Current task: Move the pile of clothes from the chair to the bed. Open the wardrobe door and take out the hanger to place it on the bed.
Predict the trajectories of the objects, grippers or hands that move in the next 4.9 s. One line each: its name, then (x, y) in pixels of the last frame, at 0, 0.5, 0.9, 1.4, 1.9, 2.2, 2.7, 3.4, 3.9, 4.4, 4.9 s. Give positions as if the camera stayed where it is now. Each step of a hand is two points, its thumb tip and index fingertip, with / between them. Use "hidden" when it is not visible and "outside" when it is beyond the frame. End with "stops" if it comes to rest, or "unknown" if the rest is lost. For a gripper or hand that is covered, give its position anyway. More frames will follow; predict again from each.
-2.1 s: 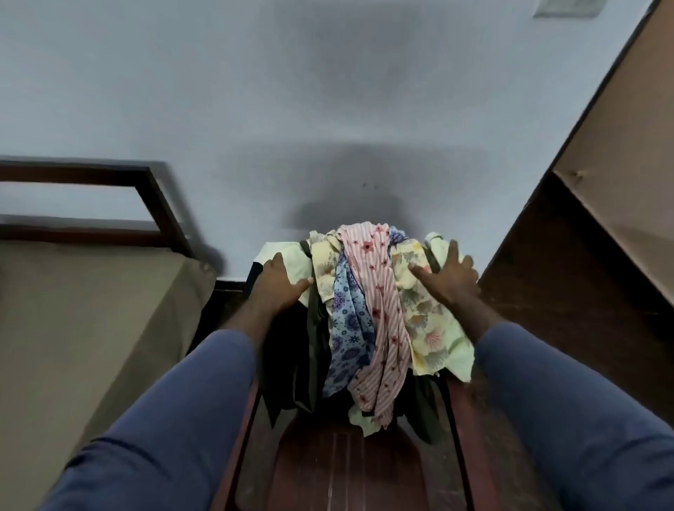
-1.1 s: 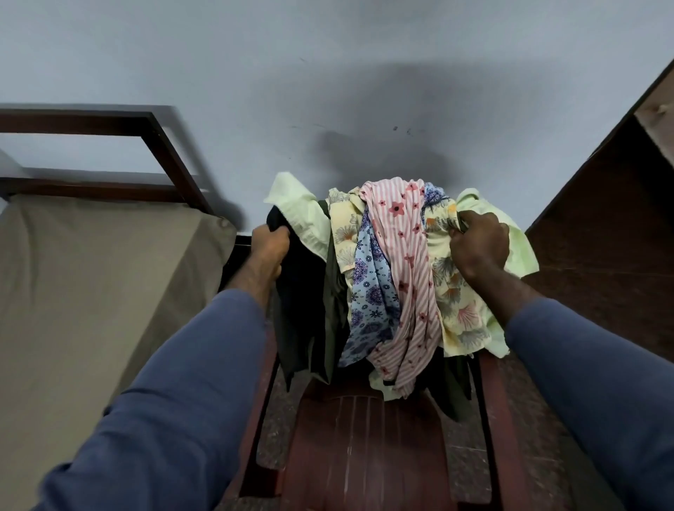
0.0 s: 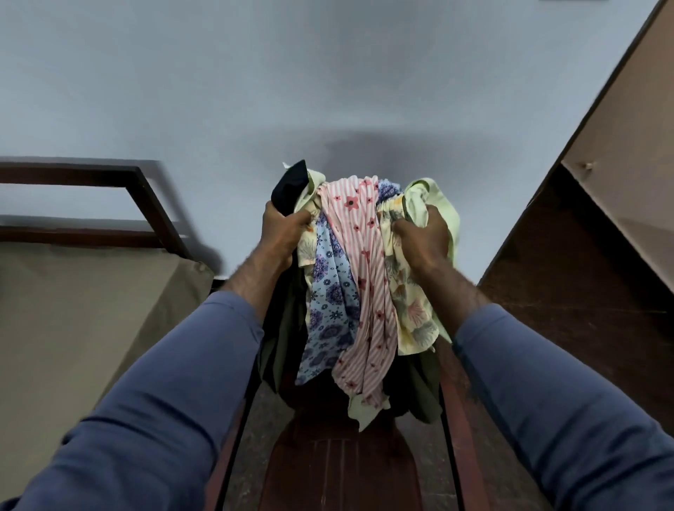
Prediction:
pile of clothes: (356, 287) (287, 255) (119, 339) outside outside outside outside outside stops
left hand: (310, 218)/(292, 203) (165, 182)/(140, 164) outside outside outside outside outside outside outside outside outside
right hand: (394, 221)/(411, 207) (285, 152)/(320, 128) outside outside outside outside outside outside outside outside outside

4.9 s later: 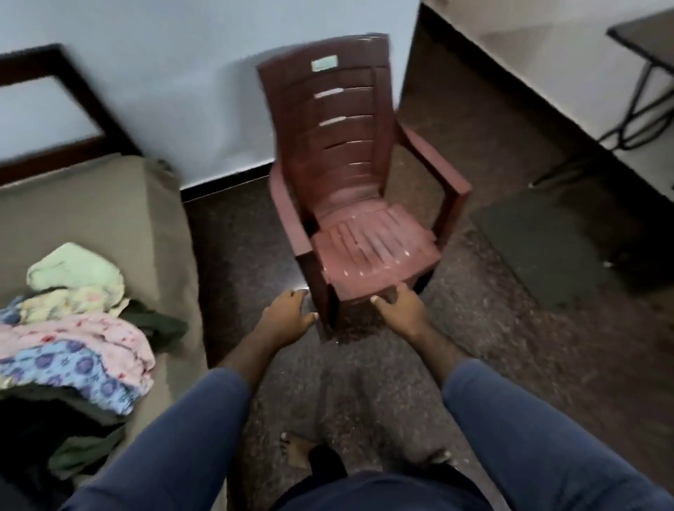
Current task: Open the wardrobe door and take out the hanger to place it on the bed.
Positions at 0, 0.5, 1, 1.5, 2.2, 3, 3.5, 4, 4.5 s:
left hand: (315, 315)/(303, 291) (658, 359)/(642, 331) outside outside outside unknown
right hand: (371, 300)/(389, 293) outside outside outside unknown

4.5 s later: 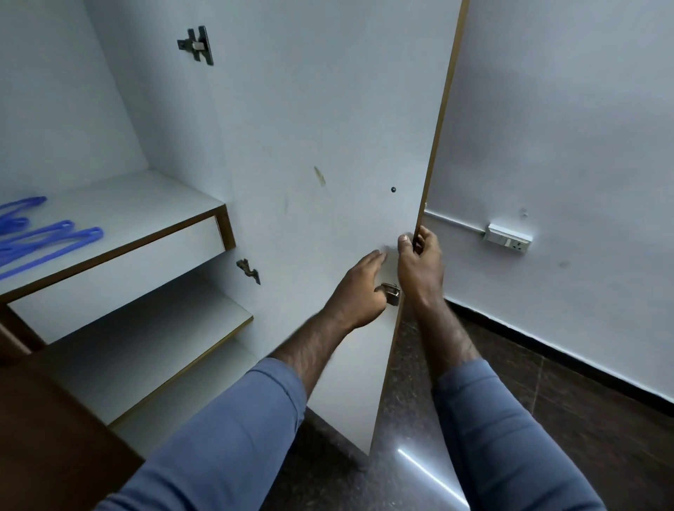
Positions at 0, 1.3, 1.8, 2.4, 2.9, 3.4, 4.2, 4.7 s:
wooden wardrobe door: (329, 200) (202, 230) hidden hidden hidden hidden hidden hidden
wooden wardrobe door with knob: (47, 443) outside outside outside hidden hidden hidden hidden
left hand: (377, 287)/(381, 250) outside outside outside outside unknown
right hand: (401, 236)/(413, 230) outside outside outside outside unknown

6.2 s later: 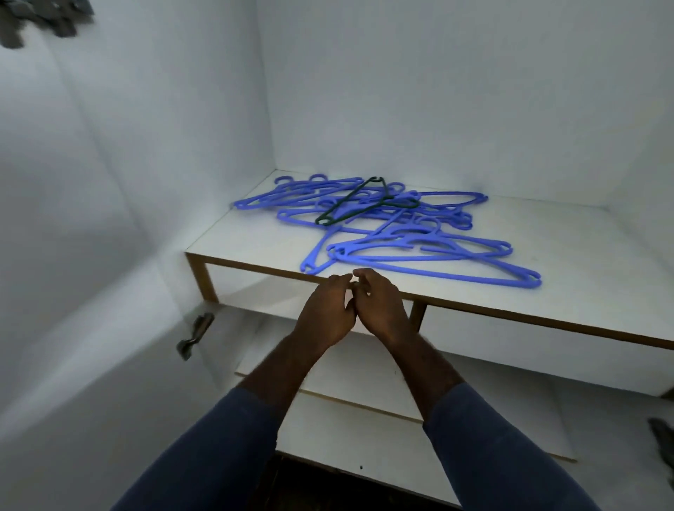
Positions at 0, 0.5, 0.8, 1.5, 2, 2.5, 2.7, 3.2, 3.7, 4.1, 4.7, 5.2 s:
bunch of blue plastic hangers: (390, 234) (400, 223) (403, 227) (427, 217) (461, 209) (441, 196) (425, 188) (352, 214) (347, 202) (372, 194) (386, 215) (400, 211)
green plastic hanger: (360, 201) (360, 201) (360, 201) (360, 201) (360, 201) (368, 164) (361, 122) (344, 212) (360, 196) (391, 202) (407, 217) (422, 215)
left hand: (353, 299)/(355, 278) (378, 239)/(368, 224) (379, 239)/(376, 229) (397, 233)/(390, 235) (405, 211)/(396, 225) (343, 168)/(341, 174) (320, 145)/(324, 153) (312, 214)/(308, 228) (336, 236)/(326, 227) (352, 221)/(338, 177) (357, 209)/(343, 233) (393, 224)/(391, 223)
right hand: (357, 284)/(353, 272) (373, 260)/(384, 255) (375, 251)/(382, 257) (443, 243)/(479, 259) (448, 230)/(452, 227) (429, 216)/(434, 212) (417, 209)/(419, 203) (359, 225)/(369, 232) (342, 228)/(359, 222) (369, 220)/(375, 221) (394, 234)/(397, 230) (405, 225)/(416, 228)

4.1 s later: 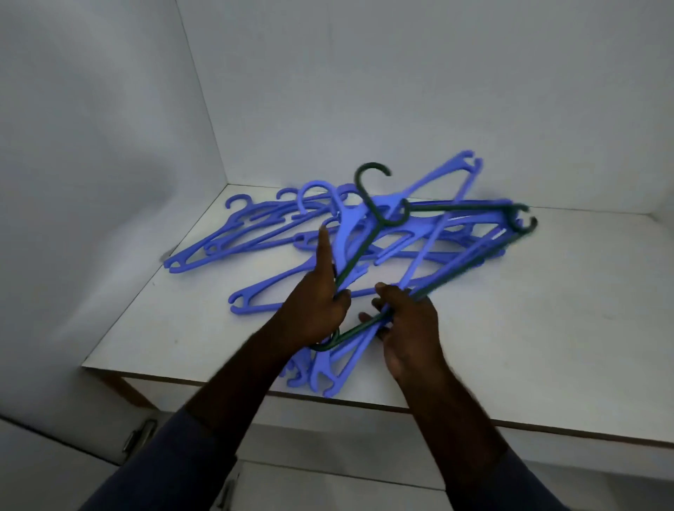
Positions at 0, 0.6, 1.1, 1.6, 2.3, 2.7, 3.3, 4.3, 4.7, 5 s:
bunch of blue plastic hangers: (384, 263) (403, 288) (430, 290) (514, 292) (563, 266) (457, 257) (410, 250) (426, 282) (400, 277) (386, 270)
green plastic hanger: (405, 253) (426, 269) (454, 271) (579, 297) (663, 274) (497, 251) (417, 245) (445, 275) (423, 265) (405, 247)
left hand: (348, 289)/(321, 223) (352, 261)/(334, 298) (414, 296)/(412, 294) (434, 248)/(429, 245) (395, 178)/(398, 184) (380, 236)/(373, 253) (397, 270)/(389, 269) (330, 216)/(310, 233) (299, 258)/(295, 255) (329, 256)/(321, 270)
right hand: (376, 288)/(387, 292) (413, 301)/(417, 297) (433, 296)/(448, 295) (511, 308)/(520, 308) (563, 280)/(574, 281) (460, 271)/(468, 268) (410, 249)/(417, 266) (419, 301)/(421, 309) (401, 289)/(401, 297) (391, 274)/(395, 279)

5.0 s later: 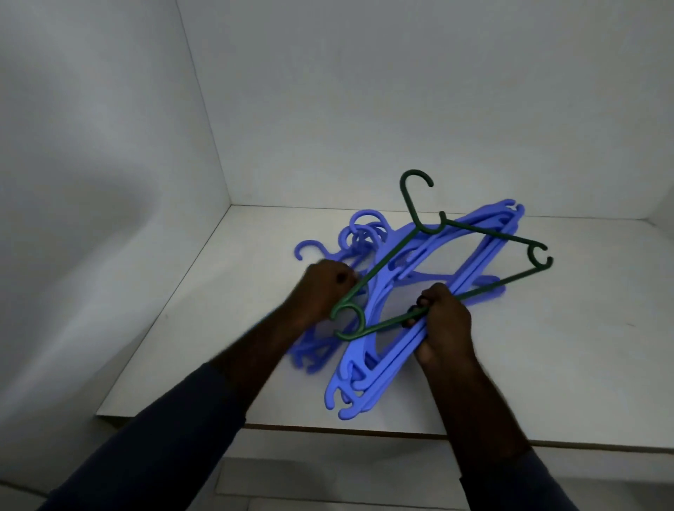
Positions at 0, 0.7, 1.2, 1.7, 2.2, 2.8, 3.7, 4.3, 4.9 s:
bunch of blue plastic hangers: (416, 290) (383, 277) (360, 276) (368, 280) (368, 291) (385, 296) (361, 307) (439, 486) outside
green plastic hanger: (434, 266) (399, 256) (381, 247) (390, 255) (385, 268) (410, 272) (360, 313) (430, 485) outside
left hand: (355, 278)/(346, 292) (319, 308)/(314, 310) (334, 306)/(312, 300) (319, 286)/(309, 289) (328, 316)/(308, 321) (335, 320)/(326, 322) (369, 358)/(372, 342) outside/(433, 491) unknown
right hand: (421, 294)/(428, 299) (390, 287)/(396, 290) (381, 275)/(385, 283) (389, 284)/(390, 291) (388, 293)/(394, 301) (410, 297)/(408, 306) (376, 340)/(386, 311) outside/(439, 468) outside

